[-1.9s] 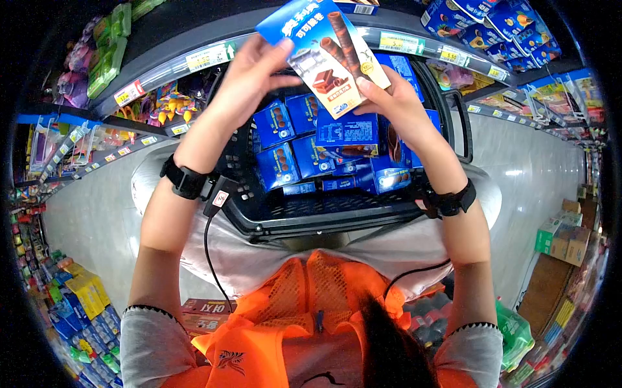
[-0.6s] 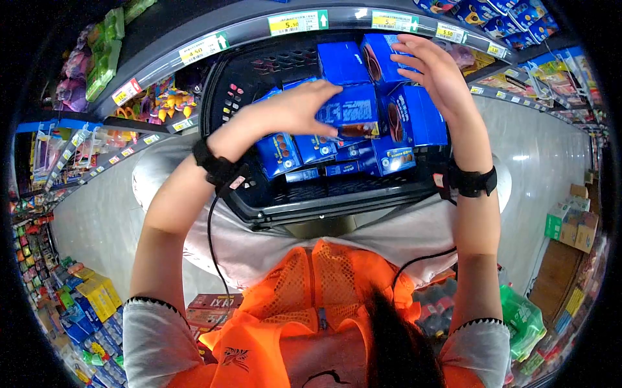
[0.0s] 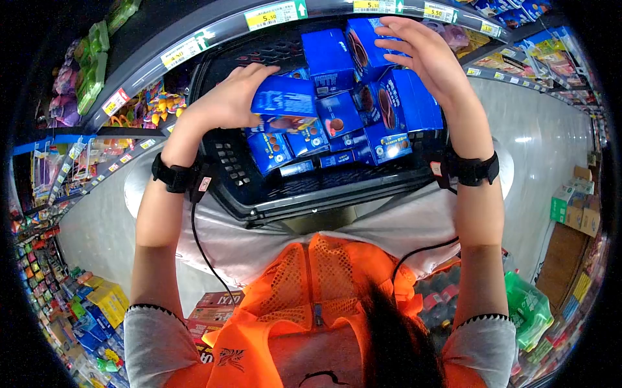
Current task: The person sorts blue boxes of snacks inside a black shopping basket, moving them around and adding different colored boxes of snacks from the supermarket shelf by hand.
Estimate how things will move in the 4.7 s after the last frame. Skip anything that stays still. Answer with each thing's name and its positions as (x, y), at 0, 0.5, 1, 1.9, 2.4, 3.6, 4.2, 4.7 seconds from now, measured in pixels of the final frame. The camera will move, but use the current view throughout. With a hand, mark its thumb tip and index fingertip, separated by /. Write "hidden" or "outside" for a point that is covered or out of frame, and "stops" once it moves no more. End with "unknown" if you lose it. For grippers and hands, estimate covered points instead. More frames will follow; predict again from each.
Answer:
blue Oreo cookie box: (285, 102) (256, 104) stops
blue wafer roll box with orange side: hidden hidden hidden (348, 85) (172, 7) stops
large blue Oreo box with brown cookie picture: (408, 100) (408, 100) (408, 100) (408, 100) (373, 95) (334, 127) (341, 148) (287, 83)
blue Oreo box with pink panel: (371, 44) (371, 44) (371, 44) (371, 44) (371, 44) (365, 39) (330, 97) (378, 28)
left hand: (258, 111)/(281, 60) (331, 158)/(338, 148) (320, 163)/(317, 162) (290, 92)/(318, 63) (149, 29)/(149, 22) (310, 136)/(352, 106) (280, 114)/(299, 68) (270, 94)/(271, 46)
right hand: (397, 23)/(381, 17) (388, 21)/(375, 20) (455, 16)/(435, 9) (408, 63)/(416, 48) (364, 110)/(389, 60) (363, 56)/(390, 23) (359, 117)/(348, 62) (406, 28)/(410, 4)

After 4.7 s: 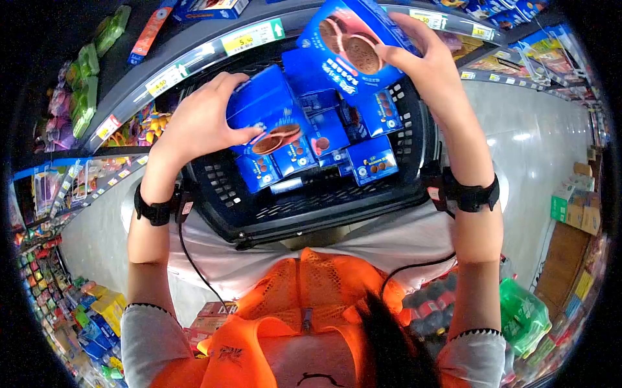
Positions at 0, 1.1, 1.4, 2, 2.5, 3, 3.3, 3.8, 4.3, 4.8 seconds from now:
large blue Oreo box with brown cookie picture: (267, 109) (207, 97) stops
blue Oreo box with pink panel: (355, 47) (299, 131) (298, 139) stops
blue Oreo cookie box: (372, 160) (372, 160) (372, 160) (372, 160) (374, 163) (374, 154) (311, 77) (262, 74) (274, 63) (273, 66)
blue and white wafer roll box: hidden hidden hidden hidden hidden hidden (300, 191) (300, 191) (338, 172) (338, 171)
left hand: (247, 125)/(245, 75) (292, 194)/(289, 191) (300, 190)/(286, 194) (319, 187)/(290, 191) (326, 190)/(308, 187) (293, 186)/(293, 168) (267, 135)/(256, 81) (250, 110)/(237, 66) (247, 104)/(244, 63) (242, 103)/(240, 67)
right hand: (380, 48)/(387, 17) (322, 129)/(306, 99) (340, 108)/(332, 75) (330, 106)/(334, 76) (357, 162)/(371, 143) (353, 153)/(373, 123) (313, 56)/(339, 35) (337, 125)/(340, 127) (363, 169)/(359, 169) (366, 182)/(361, 174)

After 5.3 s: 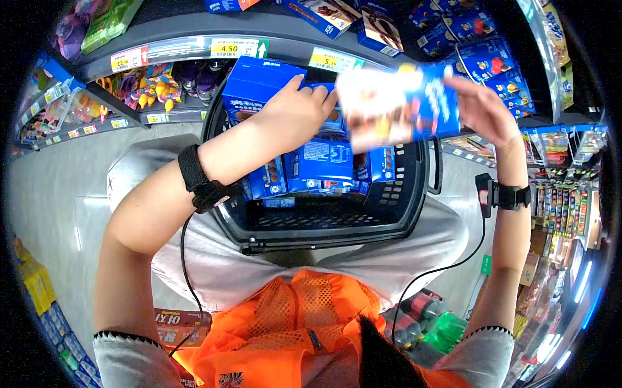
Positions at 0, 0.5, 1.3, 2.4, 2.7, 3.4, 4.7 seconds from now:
blue Oreo cookie box: (328, 109) (336, 110) (327, 124) stops
blue and white wafer roll box: (398, 105) (386, 14) hidden hidden hidden hidden (401, 36)
left hand: (312, 123)/(333, 90) (310, 123)/(335, 89) (311, 220)/(304, 215) (284, 183)/(290, 201) (272, 186)/(282, 199) (306, 211)/(290, 204) (383, 156)/(408, 135)
right hand: (479, 89)/(442, 74) (382, 68)/(382, 42) (389, 124)/(379, 112) (365, 150)/(370, 137) (363, 155)/(370, 137) (370, 165)/(375, 147) (405, 161)/(414, 143)

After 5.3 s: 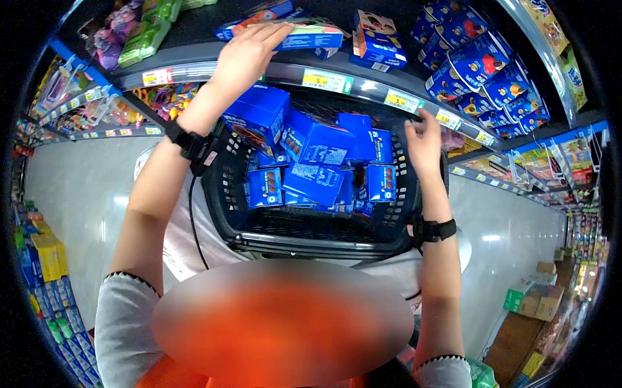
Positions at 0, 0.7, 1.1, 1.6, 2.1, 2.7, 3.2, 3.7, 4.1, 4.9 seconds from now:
blue Oreo cookie box: (319, 141) (319, 141) (322, 141) (316, 153) (311, 167) stops
blue Oreo box with brown cookie picture: (380, 182) (377, 193) (384, 156) (357, 110) (324, 120) (321, 126) (321, 136) stops
blue Oreo box with yellow accent: (382, 145) (382, 145) (382, 145) (382, 145) (382, 145) (379, 147) (370, 106) (350, 97) (346, 100) (327, 94)
left hand: (272, 47)/(292, 22) (278, 54)/(296, 36) (297, 186)/(328, 167) (337, 156)/(371, 143) (322, 147)/(348, 131) (308, 137)/(338, 106) (334, 119)/(337, 73) (330, 104)/(343, 66) (328, 103)/(346, 70) unknown
right hand: (407, 121)/(418, 108) (358, 185)/(390, 155) (400, 135)/(397, 136) (388, 106)/(370, 108) (395, 176)/(397, 186) (369, 153)/(397, 140) (403, 107)/(414, 99) (389, 96)/(397, 83) (370, 165)/(372, 166) (360, 163)/(376, 157)

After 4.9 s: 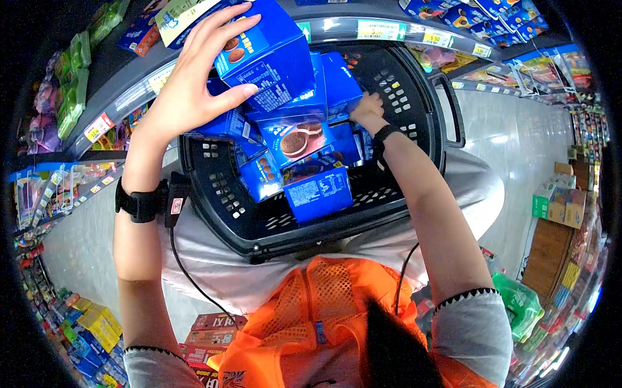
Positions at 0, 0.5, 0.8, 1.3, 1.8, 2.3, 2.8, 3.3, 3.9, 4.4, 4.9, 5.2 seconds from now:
blue Oreo box with yellow accent: (280, 59) (261, 61) (268, 62) (294, 55) (260, 55) (252, 55) stops
pink wafer roll box: hidden (363, 118) (393, 88) outside (365, 5) outside outside outside stops
blue and white chocolate wafer roll box: hidden hidden (420, 114) (422, 25) (369, 44) (326, 14) outside outside hidden hidden hidden hidden
right hand: (351, 109)/(366, 96) (364, 107)/(389, 93) (405, 71)/(427, 66) (500, 17)/(465, 0) (448, 13)/(408, 2) outside outside outside (365, 132)/(370, 116) (358, 141)/(361, 125) (354, 137)/(367, 125) (358, 135)/(365, 124)

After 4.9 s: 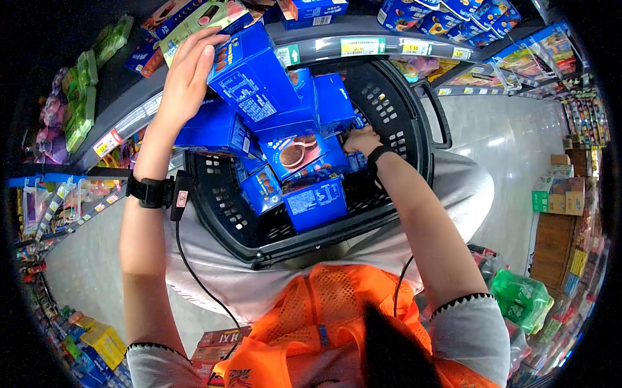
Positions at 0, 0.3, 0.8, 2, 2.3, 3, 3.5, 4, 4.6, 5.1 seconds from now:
blue and white strawberry wafer roll box: hidden hidden (375, 90) (62, 93) (126, 31) (86, 32) (86, 32) (86, 32) hidden hidden
pink wafer roll box: hidden hidden (385, 131) (405, 44) (366, 31) (355, 29) (368, 5) outside outside outside
blue and white chocolate wafer roll box: hidden hidden hidden (350, 53) (338, 41) (304, 56) (211, 21) (175, 21) outside (172, 3)
left hand: (209, 45)/(222, 35) (210, 42)/(224, 32) (194, 25)/(205, 2) (123, 46)/(130, 33) (119, 46)/(139, 30) (153, 7)/(182, 1) (174, 21)/(199, 13) (137, 25)/(162, 20) (146, 22)/(146, 11) (156, 30)/(160, 20)
right hand: (347, 150)/(359, 138) (351, 147)/(357, 137) (392, 123)/(391, 96) (452, 58)/(408, 41) (416, 54)/(378, 50) (376, 75)/(347, 55) (389, 16)/(359, 18) outside (355, 8)/(359, 2) (362, 139)/(363, 138)

